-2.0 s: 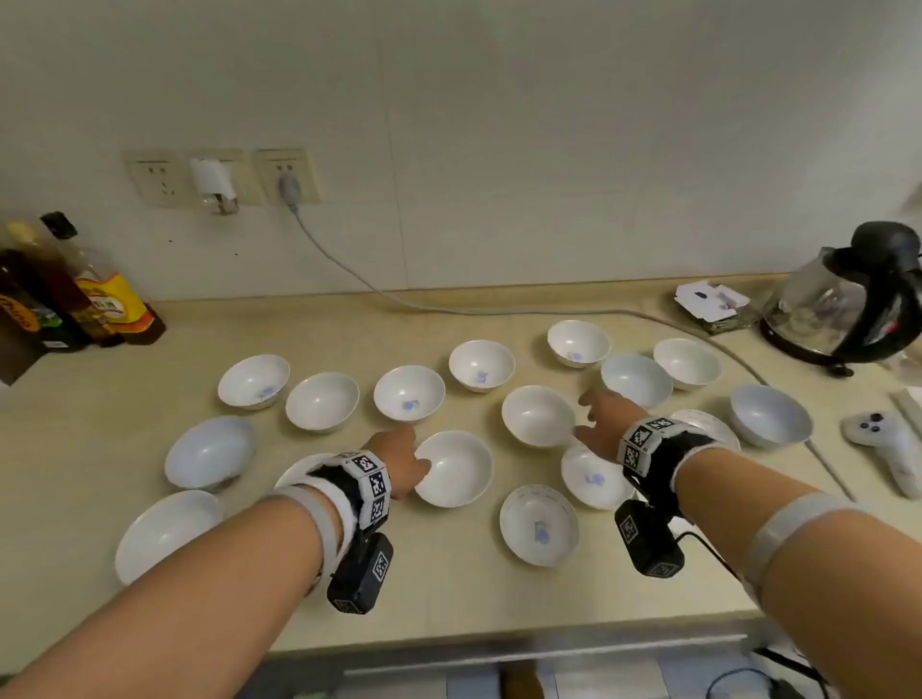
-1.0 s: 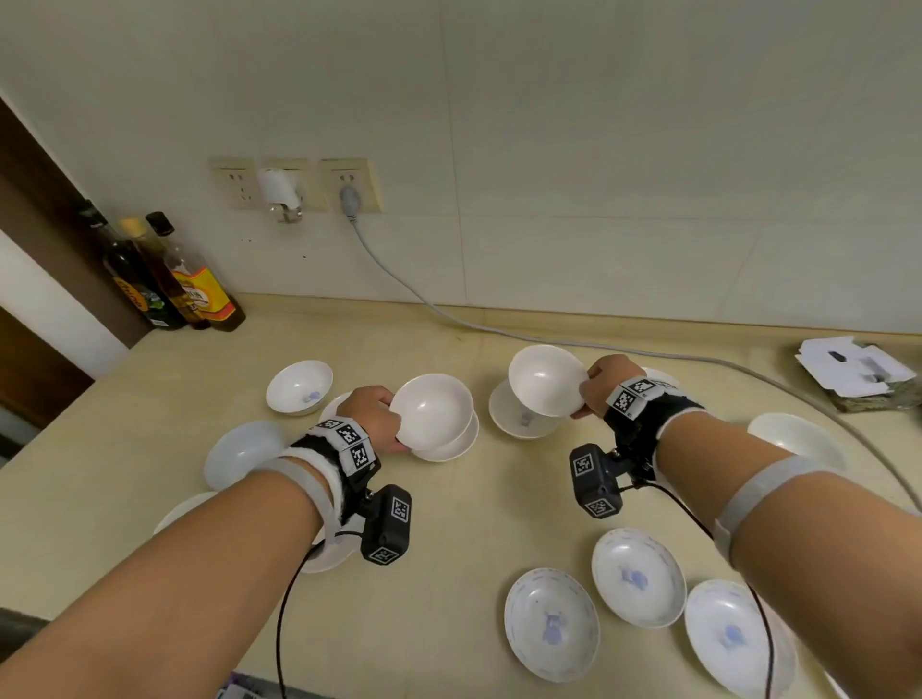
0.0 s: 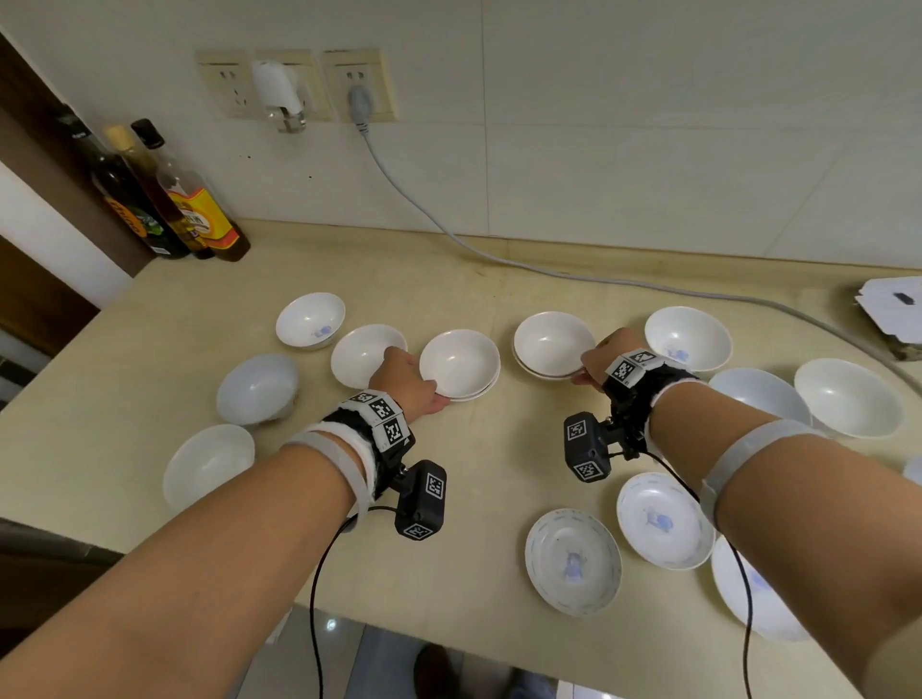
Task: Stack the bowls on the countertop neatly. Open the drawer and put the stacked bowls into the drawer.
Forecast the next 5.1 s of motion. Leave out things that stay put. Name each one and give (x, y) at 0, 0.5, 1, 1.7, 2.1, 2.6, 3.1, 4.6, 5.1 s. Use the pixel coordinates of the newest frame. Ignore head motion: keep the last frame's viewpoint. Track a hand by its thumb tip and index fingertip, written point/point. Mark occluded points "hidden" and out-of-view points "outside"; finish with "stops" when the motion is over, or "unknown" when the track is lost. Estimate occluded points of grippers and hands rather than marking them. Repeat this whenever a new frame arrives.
plain white bowl: (460, 362) (457, 364) (457, 364) (457, 364) (457, 364) (457, 364) (457, 364) (457, 364) (478, 433)
plain white bowl: (553, 343) (549, 348) (549, 348) (549, 348) (549, 348) (549, 348) (549, 348) (478, 382) (475, 392)
white bowl with blue motif: (465, 395) (465, 395) (465, 395) (465, 395) (465, 395) (465, 395) (465, 395) (465, 395) (480, 438)
white bowl with blue motif: (549, 376) (549, 376) (549, 376) (549, 376) (549, 376) (549, 376) (549, 376) (477, 418) (479, 427)
left hand: (432, 390)/(421, 363) (432, 522)/(444, 522) (363, 612)/(407, 566) (343, 610)/(406, 564) (338, 622)/(406, 568) (350, 638)/(399, 582) (405, 551)/(423, 527) (439, 385)/(447, 393) (452, 420)/(455, 387)
right hand: (586, 366)/(589, 371) (545, 518)/(533, 532) outside/(552, 668) outside outside outside (555, 635)/(548, 629) (514, 387)/(504, 375) (501, 400)/(506, 401)

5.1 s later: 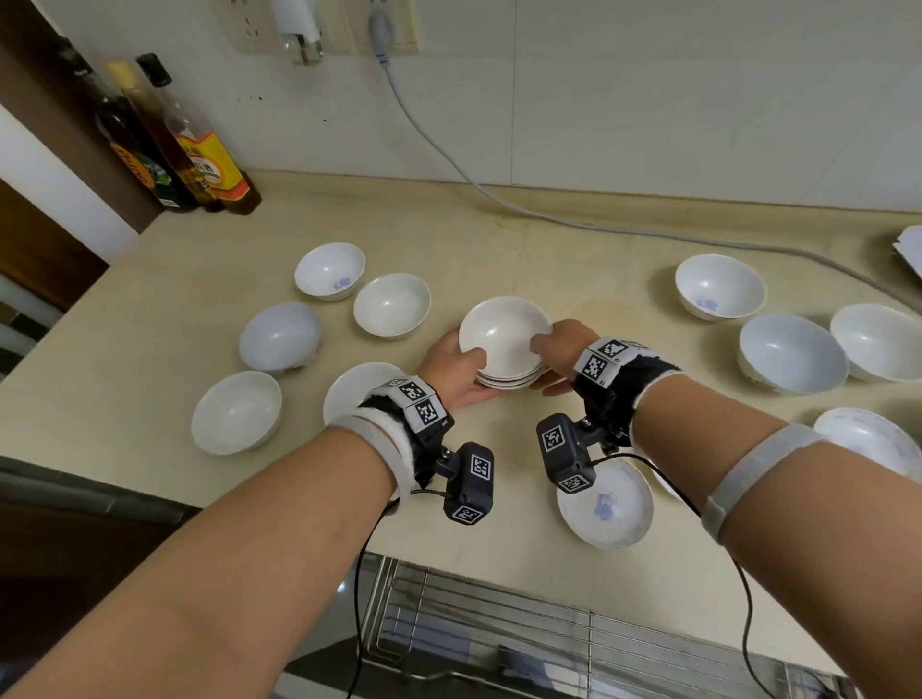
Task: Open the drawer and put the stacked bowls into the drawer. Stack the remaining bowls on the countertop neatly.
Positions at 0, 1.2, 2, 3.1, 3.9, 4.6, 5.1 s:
plain white bowl: (506, 380) outside hidden hidden hidden hidden hidden
plain white bowl: (506, 336) (448, 640) (431, 618) (421, 616) stops
white bowl with blue motif: (506, 388) outside hidden hidden hidden hidden hidden
white bowl with blue motif: (506, 375) (463, 687) hidden hidden hidden hidden hidden
plain white bowl: (236, 412) (236, 412) (236, 412) (236, 412) (238, 410) (254, 317) (272, 331)
white bowl with blue motif: (359, 391) (359, 391) (359, 391) (359, 391) (368, 404) (392, 288) (384, 298)
white drawer with wire rack: (576, 649) (609, 675) (585, 674) (569, 631) stops
left hand: (483, 364)/(483, 333) (329, 662)/(280, 679) outside outside (216, 438)/(215, 425) (226, 343)/(231, 313) (234, 350)/(243, 322)
right hand: (532, 344)/(534, 348) (482, 666)/(464, 633) (452, 634)/(452, 602) (409, 636)/(420, 623) (366, 435)/(391, 425) (396, 316)/(414, 303) (389, 313)/(409, 311)

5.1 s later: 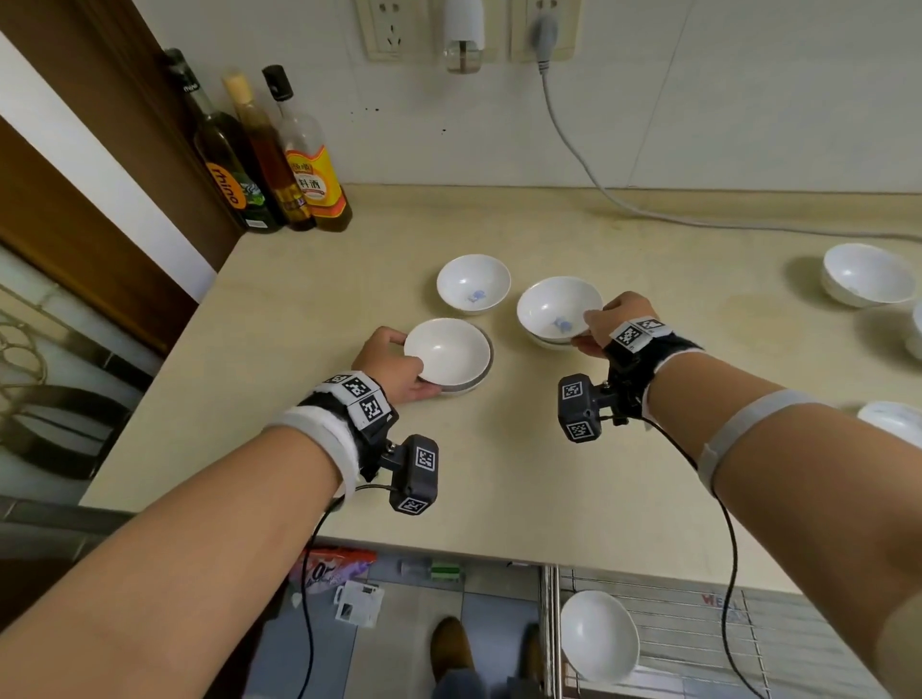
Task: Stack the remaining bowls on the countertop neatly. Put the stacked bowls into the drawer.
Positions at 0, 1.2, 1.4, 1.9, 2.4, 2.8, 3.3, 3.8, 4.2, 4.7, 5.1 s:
white bowl with blue motif: (474, 282) (474, 282) (474, 282) (474, 282) (470, 307) (484, 334) (573, 486) outside outside hidden hidden
plain white bowl: (553, 343) (472, 302) (474, 303) (474, 303) (471, 305) (485, 331) (570, 475) outside outside hidden hidden
pale blue bowl with flower print: (457, 388) (425, 262) (446, 277) (471, 287) (469, 291) (482, 321) (611, 476) outside outside hidden hidden
plain white bowl: (447, 352) (420, 232) (442, 249) (472, 259) (472, 262) (487, 286) (597, 390) (721, 631) (773, 673) (706, 634) (676, 635)
white bowl with blue motif: (559, 308) (476, 269) (487, 273) (474, 298) (471, 301) (485, 327) (573, 471) outside outside hidden hidden
left hand: (419, 375)/(413, 345) (400, 259)/(403, 245) (420, 271)/(423, 257) (446, 275)/(452, 267) (446, 261)/(447, 257) (458, 299)/(467, 274) (574, 401)/(571, 357) (611, 680)/(600, 652) outside outside outside
right hand: (576, 323)/(595, 319) (495, 273)/(502, 275) (490, 280)/(500, 283) (511, 259)/(508, 273) (492, 267)/(499, 271) (505, 292)/(516, 296) (609, 419)/(587, 373) (754, 687)/(707, 642) outside/(765, 681) (735, 660)/(708, 624) (700, 655)/(672, 615)

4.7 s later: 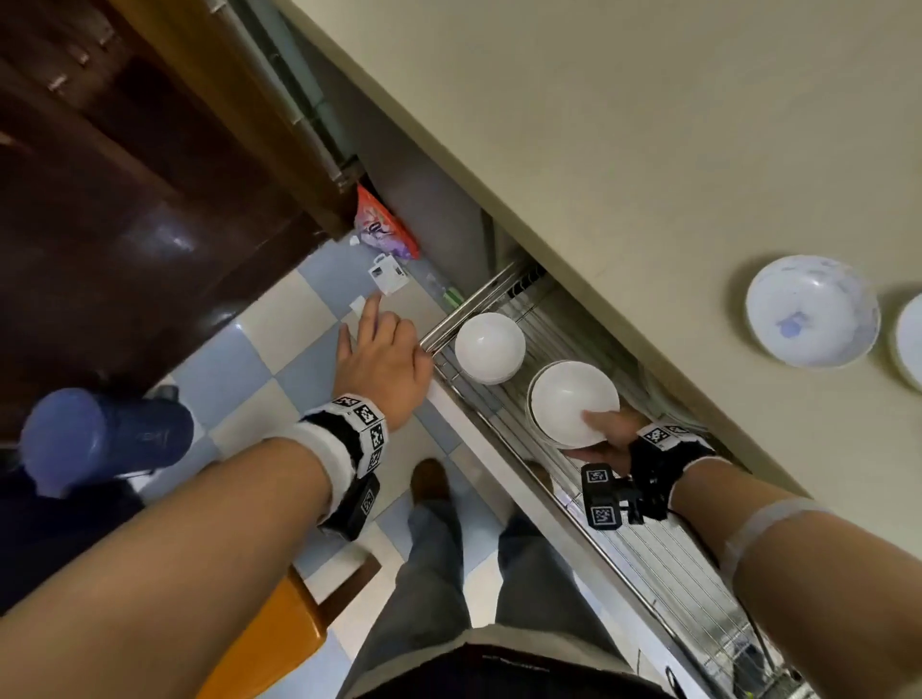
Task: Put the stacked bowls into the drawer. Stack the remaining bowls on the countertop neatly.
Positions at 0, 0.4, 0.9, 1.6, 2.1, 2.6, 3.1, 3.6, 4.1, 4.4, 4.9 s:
plain white bowl: (575, 404) (554, 393) (550, 397) (553, 386) stops
left hand: (420, 346)/(412, 345) (416, 346)/(412, 343) (419, 348)/(411, 345) (574, 310)/(563, 291) outside outside outside outside outside outside outside
right hand: (575, 421)/(584, 404) (556, 409)/(565, 383) (560, 411)/(566, 396) (732, 421)/(707, 413) outside outside outside outside outside outside outside

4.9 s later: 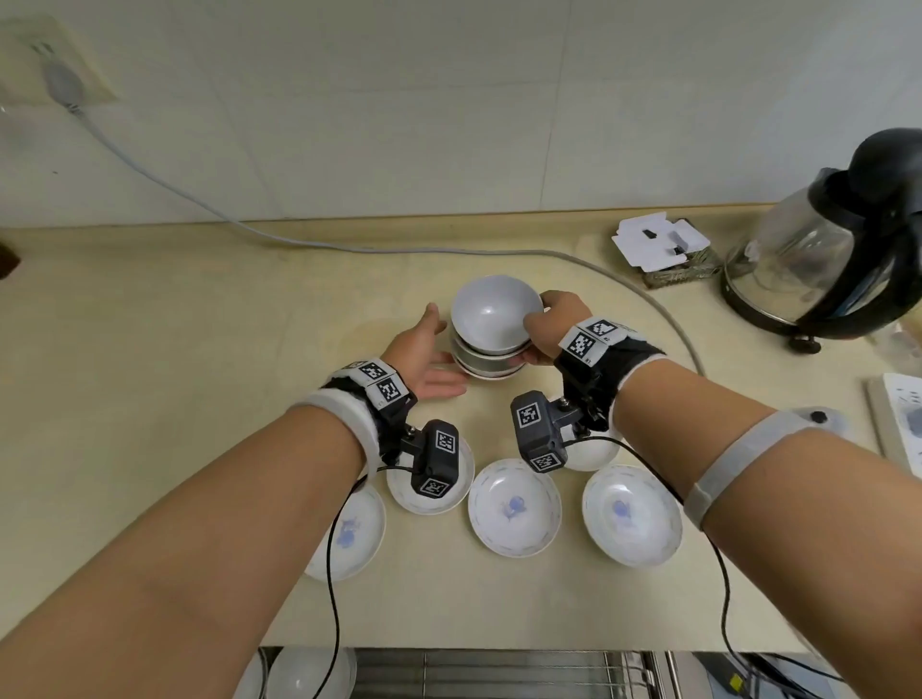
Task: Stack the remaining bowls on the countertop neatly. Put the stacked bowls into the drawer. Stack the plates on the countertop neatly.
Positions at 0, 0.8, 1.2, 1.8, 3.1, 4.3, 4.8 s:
white bowl with blue motif: (488, 373) (476, 372) (350, 512) outside hidden hidden hidden
pale blue bowl with flower print: (488, 363) (476, 367) (349, 505) outside hidden hidden hidden
plain white bowl: (491, 353) (475, 361) (351, 490) outside hidden hidden hidden
grey-blue bowl: (496, 313) (472, 315) (337, 420) outside (392, 683) (392, 675) (392, 675)
small blue-patterned plate: (347, 532) (347, 532) (347, 532) (347, 532) (347, 532) (344, 527) (347, 475)
small blue-patterned plate: (632, 515) (632, 515) (632, 515) (632, 515) hidden (617, 510) (631, 436)
white drawer with wire rack: (461, 674) (461, 674) (461, 674) outside outside outside outside
left hand: (444, 308)/(453, 328) (444, 349)/(438, 310) (277, 457)/(280, 406) outside outside (385, 582)/(302, 491) (380, 503)/(310, 430)
right hand: (538, 327)/(525, 315) (500, 333)/(504, 323) (379, 456)/(362, 407) outside (411, 691)/(412, 660) (594, 553)/(641, 483) (601, 476)/(660, 403)

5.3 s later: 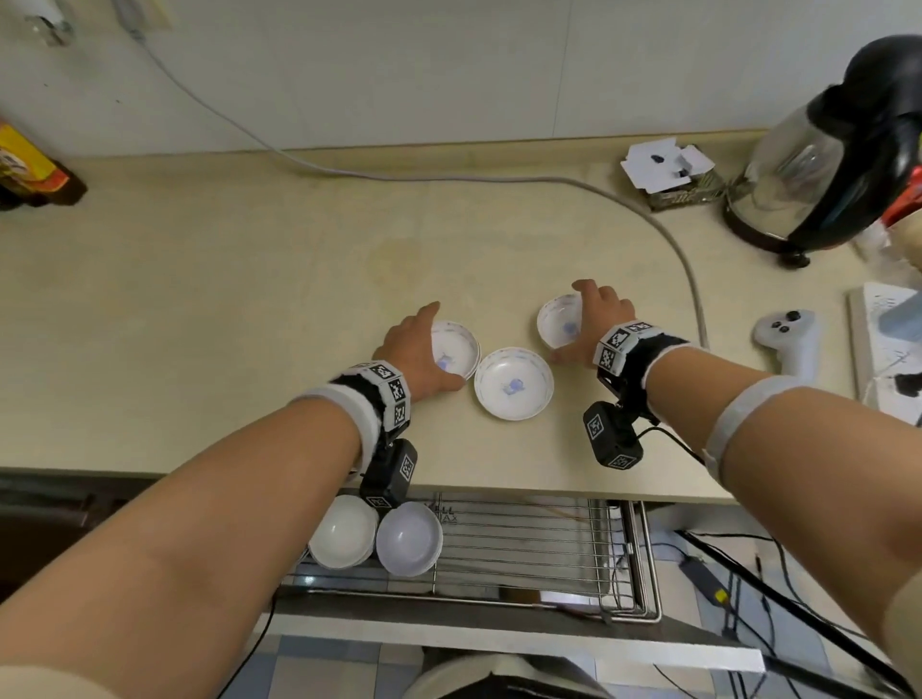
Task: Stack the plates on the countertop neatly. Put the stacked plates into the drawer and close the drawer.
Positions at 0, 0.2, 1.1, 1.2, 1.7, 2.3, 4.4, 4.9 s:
small blue-patterned plate: (449, 350) (452, 351) (476, 329) (487, 347) (526, 378) (502, 389) (479, 546) (449, 581)
small blue-patterned plate: (565, 321) (563, 320) (502, 380) (508, 388) hidden hidden hidden hidden
white drawer with wire rack: (468, 565) (468, 565) (468, 565) (468, 565) (468, 565) (468, 565) (431, 575) (404, 563)
left hand: (465, 376)/(432, 305) (463, 379)/(437, 307) (490, 368)/(469, 282) (500, 388)/(484, 303) (524, 419)/(529, 331) (507, 436)/(480, 342) (368, 617)/(379, 613) (334, 608)/(345, 619)
right hand: (549, 354)/(580, 289) (547, 355)/(578, 289) (492, 411)/(522, 318) (491, 412)/(522, 324) (549, 421)/(562, 348) (526, 393)/(527, 383) (495, 542)/(504, 536) (489, 536)/(481, 552)

